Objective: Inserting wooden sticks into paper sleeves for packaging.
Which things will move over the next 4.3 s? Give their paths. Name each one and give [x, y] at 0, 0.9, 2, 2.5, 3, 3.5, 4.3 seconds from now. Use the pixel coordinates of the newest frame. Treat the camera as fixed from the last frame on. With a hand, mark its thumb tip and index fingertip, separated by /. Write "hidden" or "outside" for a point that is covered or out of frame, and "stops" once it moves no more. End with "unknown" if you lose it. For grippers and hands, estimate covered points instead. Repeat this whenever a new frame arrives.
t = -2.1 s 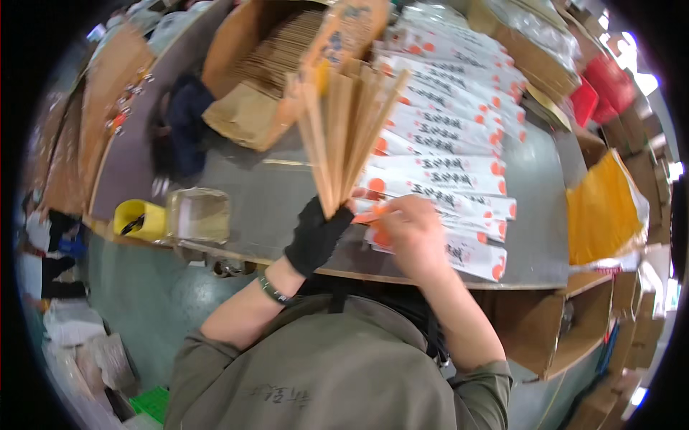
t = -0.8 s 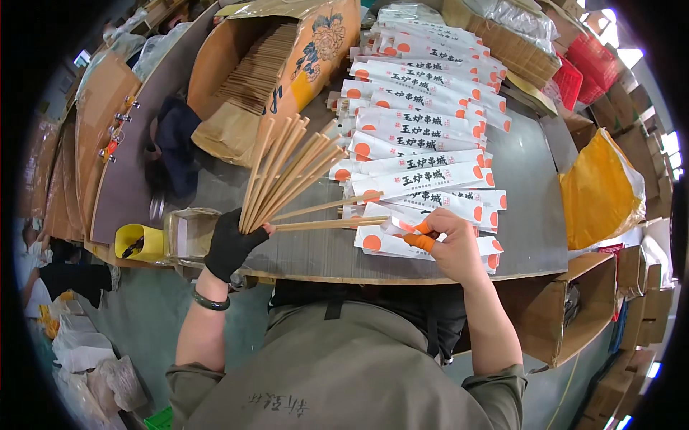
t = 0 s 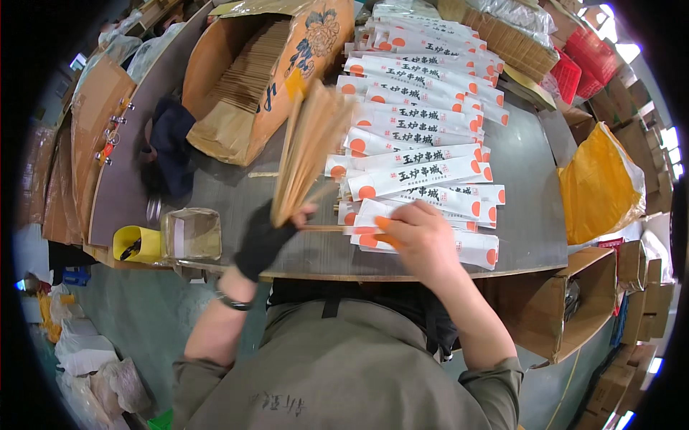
small bundle of wooden sticks: [305, 156] [292, 180] [271, 165] [292, 149] [291, 169] [287, 183] [288, 156]
white printed paper sleeve: [415, 228] [440, 159] stops
white printed paper sleeve: hidden [420, 213] [421, 180] [421, 180] hidden hidden hidden
white printed paper sleeve: hidden [421, 240] [415, 230] [409, 228] [431, 191] stops
white printed paper sleeve: hidden hidden hidden hidden [426, 244] [422, 207] [426, 211]
left hand: [305, 221]/[308, 214] [291, 230]/[285, 224] [282, 219]/[281, 217] [320, 212]/[329, 206] [295, 211]/[295, 211] [283, 232]/[278, 227] [286, 210]/[289, 210]
right hand: [381, 238]/[386, 231] [407, 224]/[420, 225] [401, 233]/[410, 234] [364, 238]/[362, 222] [394, 257]/[392, 250] [408, 217]/[423, 223] [417, 218]/[415, 207]

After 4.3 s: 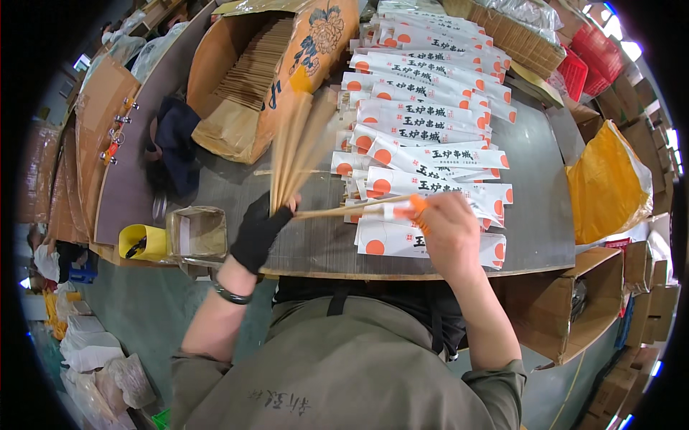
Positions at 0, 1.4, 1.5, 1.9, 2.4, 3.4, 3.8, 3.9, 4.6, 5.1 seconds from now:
small bundle of wooden sticks: [294, 154] [383, 240] [386, 235] [224, 180] [290, 173] [294, 135] [319, 167] [302, 151] [295, 195] [332, 145]
white printed paper sleeve: [433, 210] [469, 218] [468, 215] [471, 213] [438, 191] [438, 191] hidden hidden hidden hidden
white printed paper sleeve: hidden hidden hidden [433, 232] [432, 222] [419, 213] [433, 187] [433, 187] [433, 187] hidden
white printed paper sleeve: hidden hidden hidden hidden hidden hidden [428, 235] [428, 235] [422, 222] [431, 190]
left hand: [292, 208]/[294, 207] [369, 296]/[357, 290] [367, 295]/[355, 291] [265, 214]/[267, 217] [294, 225]/[296, 220] [335, 200]/[342, 204] [292, 197]/[289, 192] [294, 198]/[291, 194] [285, 236]/[286, 230] [334, 213]/[343, 213]
right hand: [423, 217]/[422, 205] [443, 230]/[445, 226] [446, 231]/[446, 223] [451, 224]/[452, 219] [398, 235]/[404, 231] [375, 218]/[373, 211] [403, 252]/[394, 216] [401, 249]/[390, 219] [404, 231]/[413, 229] [355, 247]/[351, 240]

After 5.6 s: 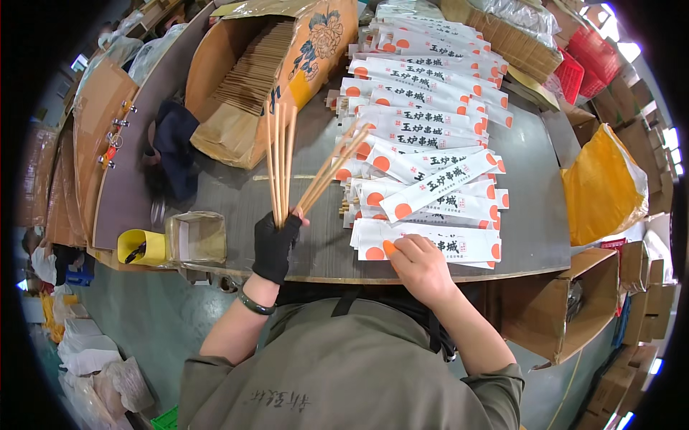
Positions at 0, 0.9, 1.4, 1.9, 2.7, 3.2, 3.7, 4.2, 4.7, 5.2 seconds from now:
small bundle of wooden sticks: [294, 172] [314, 142] [288, 164] [315, 207] [307, 141] [325, 181] [323, 221] [301, 120] [339, 205] [333, 244]
white printed paper sleeve: [428, 246] [448, 189] [446, 182] [446, 182] [446, 182] hidden hidden hidden hidden hidden
white printed paper sleeve: hidden hidden [427, 239] [431, 214] [429, 208] [438, 192] [438, 192] hidden hidden hidden
white printed paper sleeve: hidden hidden hidden hidden hidden [429, 242] [423, 223] [421, 183] [434, 162] [434, 162]
left hand: [298, 212]/[301, 213] [320, 199]/[327, 195] [276, 202]/[276, 199] [287, 238]/[283, 233] [321, 195]/[331, 194] [303, 222]/[305, 224] [283, 237]/[280, 239] [305, 182]/[315, 193] [297, 237]/[301, 238] [288, 247]/[288, 247]
right hand: [394, 261]/[390, 249] [374, 223]/[377, 208] [377, 260]/[379, 252] [416, 223]/[427, 224] [358, 232]/[361, 216] [390, 263]/[387, 254] [408, 234]/[418, 232] [388, 217]/[391, 200] [395, 244]/[403, 241] [396, 244]/[401, 234]

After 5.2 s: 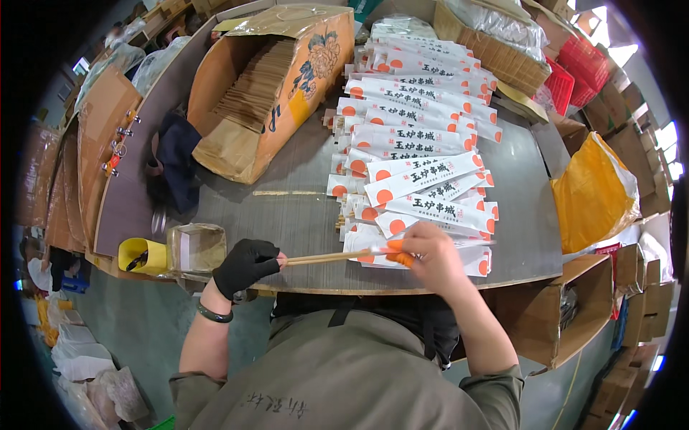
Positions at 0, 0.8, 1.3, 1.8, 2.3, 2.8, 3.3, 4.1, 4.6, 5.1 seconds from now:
thick bundle of wooden sticks: hidden hidden hidden hidden hidden hidden [235, 145] [318, 138] [329, 211] [329, 215]
left hand: [285, 260]/[285, 260] [262, 105]/[246, 121] [276, 89]/[242, 103] [298, 60]/[292, 57] [315, 76]/[312, 75] [240, 114]/[223, 118] [247, 123]/[238, 139] [338, 189]/[313, 163] [340, 229]/[336, 209] [331, 238]/[324, 211]
right hand: [389, 256]/[392, 246] [415, 189]/[418, 154] [415, 191]/[421, 155] [418, 195]/[423, 158] [422, 192]/[430, 157] [417, 184]/[419, 153] [416, 193]/[421, 165] [292, 178]/[331, 107] [290, 235]/[315, 171] [291, 235]/[309, 180]

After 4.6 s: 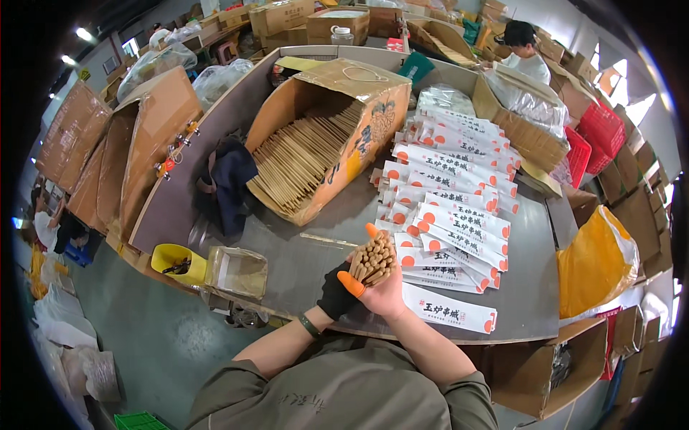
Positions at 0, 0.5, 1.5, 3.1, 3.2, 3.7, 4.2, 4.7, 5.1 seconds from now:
thick bundle of wooden sticks: [371, 264] [370, 268] [367, 290] [370, 307] [372, 309] [373, 318] [374, 317] [375, 311] [373, 257]
single wooden stick: hidden hidden hidden hidden hidden [413, 300] [410, 302] [489, 367] [516, 388]
left hand: [374, 281]/[373, 263] [365, 287]/[363, 263] [357, 290]/[356, 279] [330, 276]/[331, 266] [334, 275]/[334, 266] [345, 281]/[345, 273] [345, 286]/[346, 277] [348, 284]/[349, 277] [362, 296]/[361, 284]
right hand: [341, 280]/[369, 230] [341, 280]/[363, 236] [336, 299]/[366, 246] [441, 322]/[443, 315] [444, 322]/[448, 317] [457, 326]/[467, 323] [444, 340]/[441, 324] [528, 335]/[549, 309] [545, 406]/[560, 387]

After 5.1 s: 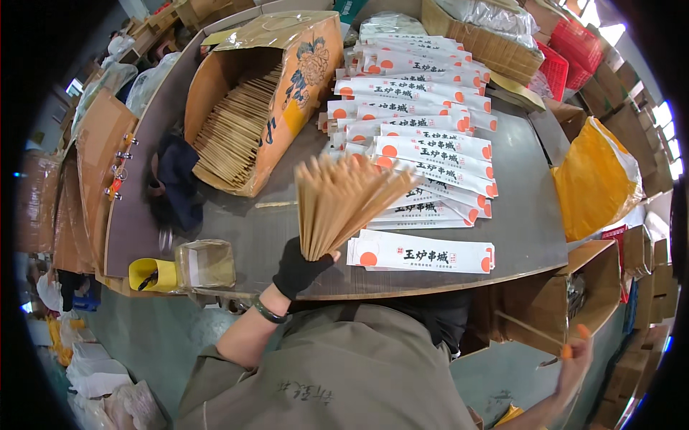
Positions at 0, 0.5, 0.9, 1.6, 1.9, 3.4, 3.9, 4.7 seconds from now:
thick bundle of wooden sticks: [336, 210] [320, 204] [303, 208] [279, 206] [278, 227] [299, 168] [289, 161] [278, 176]
white printed paper sleeve: [425, 256] [425, 256] [425, 256] [417, 258] [414, 240] [450, 207] [442, 231] [436, 192]
left hand: [334, 255]/[330, 243] [346, 266]/[354, 249] [335, 267]/[338, 247] [297, 254]/[289, 244] [283, 264]/[271, 248] [297, 215]/[284, 202] [292, 210]/[281, 204] [311, 232]/[312, 226]
right hand: [564, 346]/[577, 324] [441, 283]/[446, 272] [399, 273]/[390, 253] [394, 263]/[398, 257] [401, 247]/[414, 249] [412, 221]/[410, 213] [404, 230]/[399, 228] [392, 274]/[382, 261]

